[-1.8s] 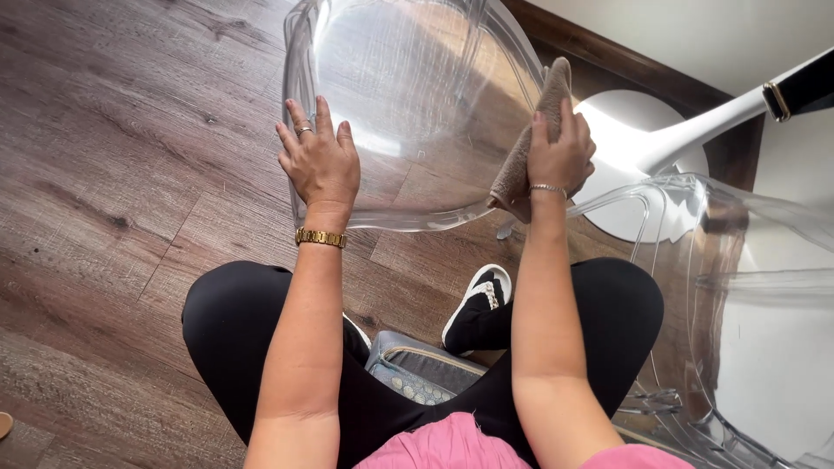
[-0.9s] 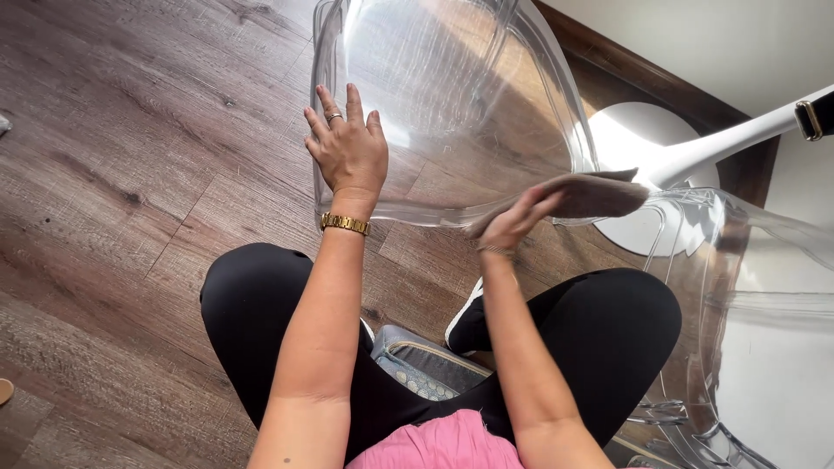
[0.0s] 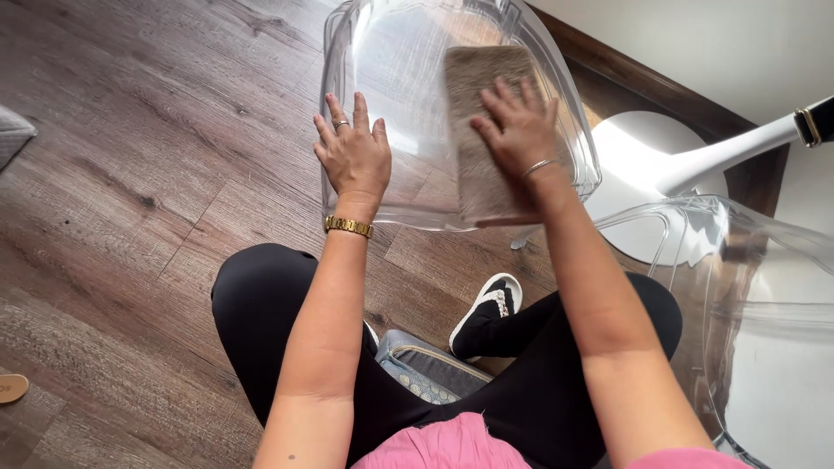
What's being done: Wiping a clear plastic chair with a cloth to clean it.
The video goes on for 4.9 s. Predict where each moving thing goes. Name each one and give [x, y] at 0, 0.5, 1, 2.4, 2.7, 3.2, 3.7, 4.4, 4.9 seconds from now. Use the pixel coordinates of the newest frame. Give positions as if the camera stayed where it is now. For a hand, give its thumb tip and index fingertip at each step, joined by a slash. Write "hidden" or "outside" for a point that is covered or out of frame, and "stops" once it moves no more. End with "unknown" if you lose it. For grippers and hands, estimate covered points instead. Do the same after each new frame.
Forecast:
folded brown cloth: [499, 133] [413, 131] [529, 88] [423, 134] [478, 96] [429, 142] [527, 95] [442, 121] [529, 130]
left hand: [380, 121]/[356, 94] [369, 104]/[357, 93] [384, 108]/[361, 98] stops
right hand: [473, 114]/[481, 92] [373, 138]/[380, 91] [494, 74]/[519, 45] [386, 146]/[394, 105] [457, 97]/[458, 62] [410, 154]/[401, 113] [498, 79]/[513, 55] [419, 117]/[418, 81] [507, 124]/[518, 93]

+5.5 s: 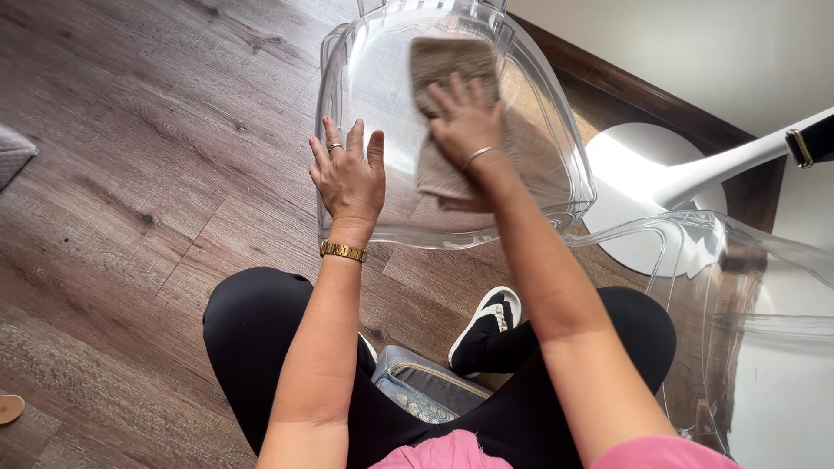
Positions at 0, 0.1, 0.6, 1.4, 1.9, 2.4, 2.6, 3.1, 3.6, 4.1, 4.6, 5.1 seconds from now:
folded brown cloth: [460, 121] [513, 113] [468, 162] [535, 137] [414, 125] [486, 48] [497, 63] [471, 153] [396, 94] [521, 85] [449, 171] [492, 82]
right hand: [438, 125]/[431, 91] [487, 111]/[488, 77] [444, 164]/[449, 124] [505, 129]/[527, 104] [383, 129]/[382, 93] [453, 44]/[467, 13] [468, 58]/[484, 28] [443, 158]/[438, 122] [370, 98]/[359, 62] [497, 78]/[509, 48] [410, 170]/[425, 148] [455, 59]/[472, 45]

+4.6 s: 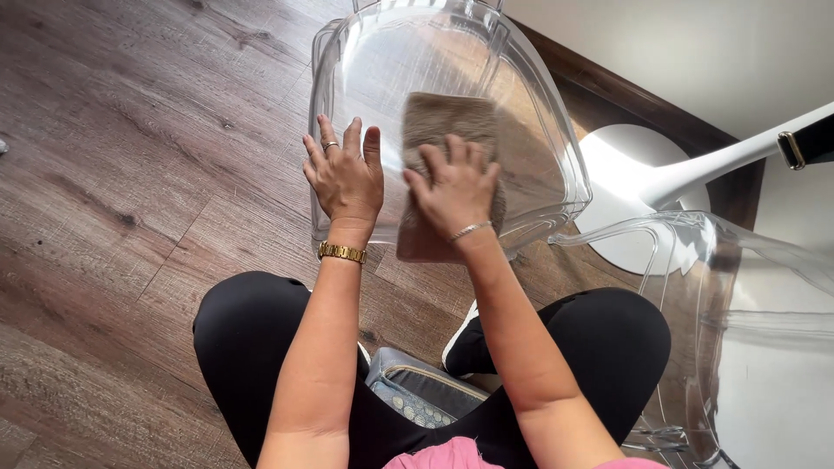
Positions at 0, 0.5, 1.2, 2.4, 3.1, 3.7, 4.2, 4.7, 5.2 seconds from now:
folded brown cloth: [448, 176] [491, 87] [551, 196] [423, 170] [433, 180] [388, 159] [430, 132] [374, 99] [363, 183]
left hand: [378, 129]/[358, 122] [375, 131]/[354, 120] [380, 131]/[354, 123] [474, 159]/[431, 132] [484, 193]/[465, 149] [442, 153]/[407, 116] [480, 150]/[459, 108] [412, 86]/[368, 46] [403, 171]/[357, 143]
right hand: [409, 174]/[424, 152] [454, 63]/[472, 49] [579, 138]/[589, 146] [527, 133]/[544, 115] [524, 136]/[543, 115] [525, 132]/[546, 114] [530, 135]/[550, 117] [536, 131]/[554, 111] [532, 127]/[551, 109]

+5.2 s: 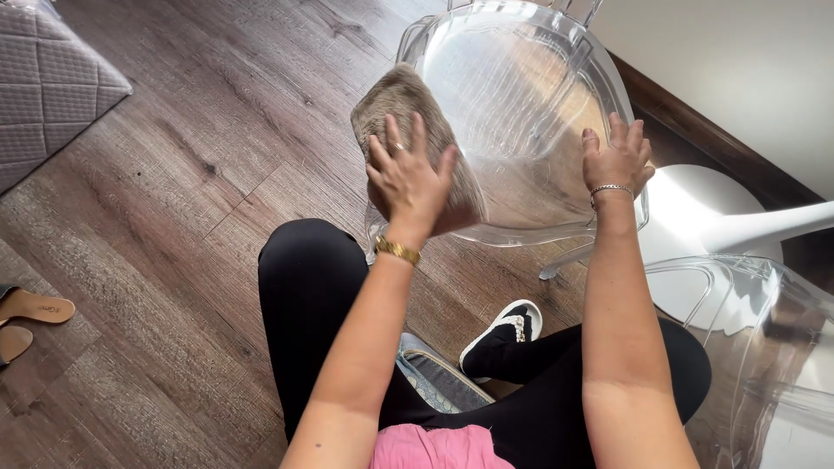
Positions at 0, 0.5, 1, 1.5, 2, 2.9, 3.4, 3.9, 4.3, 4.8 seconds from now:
folded brown cloth: [416, 151] [515, 155] [439, 104] [526, 163] [462, 86] [518, 159] [521, 149] [453, 147] [610, 161] [480, 100]
left hand: [455, 146]/[417, 113] [566, 174]/[551, 132] [481, 104]/[454, 66] [574, 187]/[564, 140] [508, 96]/[487, 56] [575, 187]/[557, 137] [492, 94]/[488, 76] [424, 79]/[399, 71] [434, 96]/[396, 66] [427, 93]/[393, 70]
right hand: [589, 131]/[612, 117] [593, 130]/[616, 117] [594, 131]/[618, 116] [594, 129]/[620, 114] [594, 131]/[617, 114] [596, 131]/[618, 117] [480, 141]/[505, 119] [439, 180]/[434, 137] [589, 174]/[609, 139] [438, 104]/[456, 73]

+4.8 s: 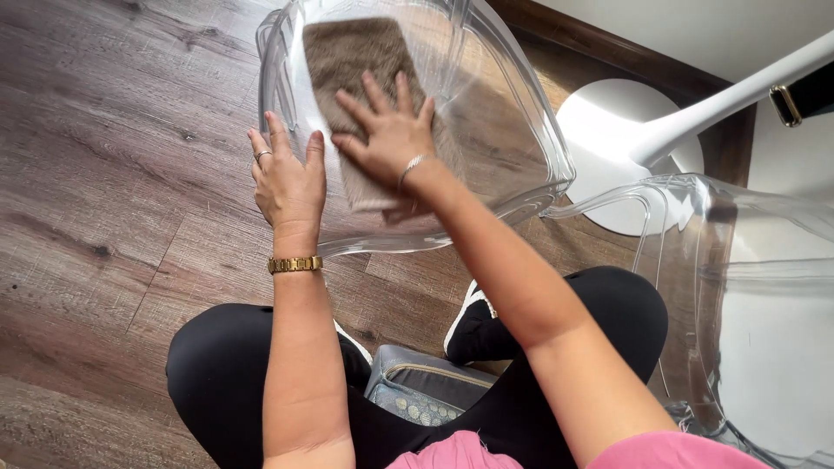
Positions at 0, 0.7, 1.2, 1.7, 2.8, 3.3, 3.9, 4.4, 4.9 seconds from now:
folded brown cloth: [375, 115] [538, 140] [547, 188] [383, 188] [373, 160] [456, 48] [464, 139] [348, 125] [481, 111]
left hand: [315, 131]/[268, 115] [320, 130]/[270, 113] [321, 135]/[270, 117] [316, 141]/[273, 115] [303, 132]/[277, 120] [307, 127]/[276, 121] [299, 127]/[277, 123] [268, 139]/[249, 122] [247, 143]/[244, 122]
right hand: [332, 136]/[339, 93] [524, 102]/[546, 87] [590, 163]/[585, 163] [360, 239]/[347, 206] [359, 186]/[342, 152] [417, 61]/[429, 22] [438, 144]/[444, 125] [303, 136]/[304, 82] [452, 106]/[446, 71]

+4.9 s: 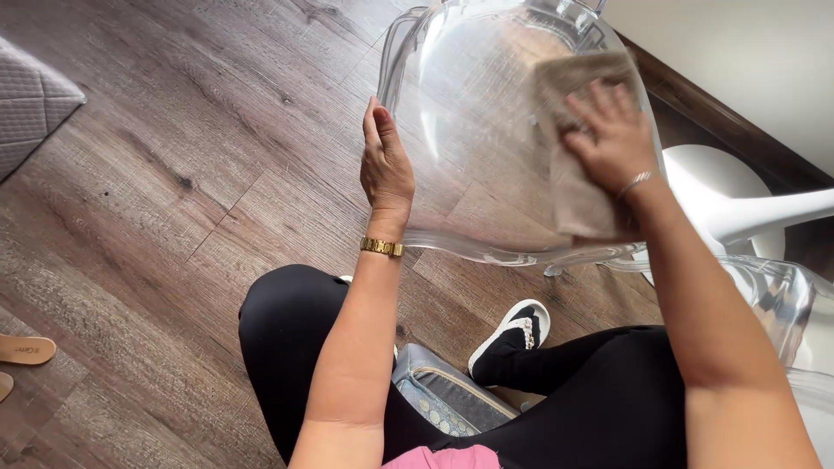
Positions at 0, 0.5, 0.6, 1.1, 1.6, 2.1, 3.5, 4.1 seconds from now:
folded brown cloth: [594, 146] [443, 120] [443, 150] [589, 180] [480, 189] [635, 172] [460, 145] [461, 148]
left hand: [382, 120]/[370, 99] [350, 121]/[354, 102] [331, 130]/[343, 108] [426, 128]/[405, 110] [414, 120]/[403, 110] [420, 120]/[403, 107] [379, 113]/[385, 95] [504, 128]/[469, 88]
right hand: [567, 134]/[570, 98] [416, 117]/[407, 79] [413, 155]/[399, 115] [573, 181]/[561, 146] [440, 205]/[437, 157] [610, 173]/[625, 126] [432, 129]/[434, 100] [593, 142]/[613, 118]

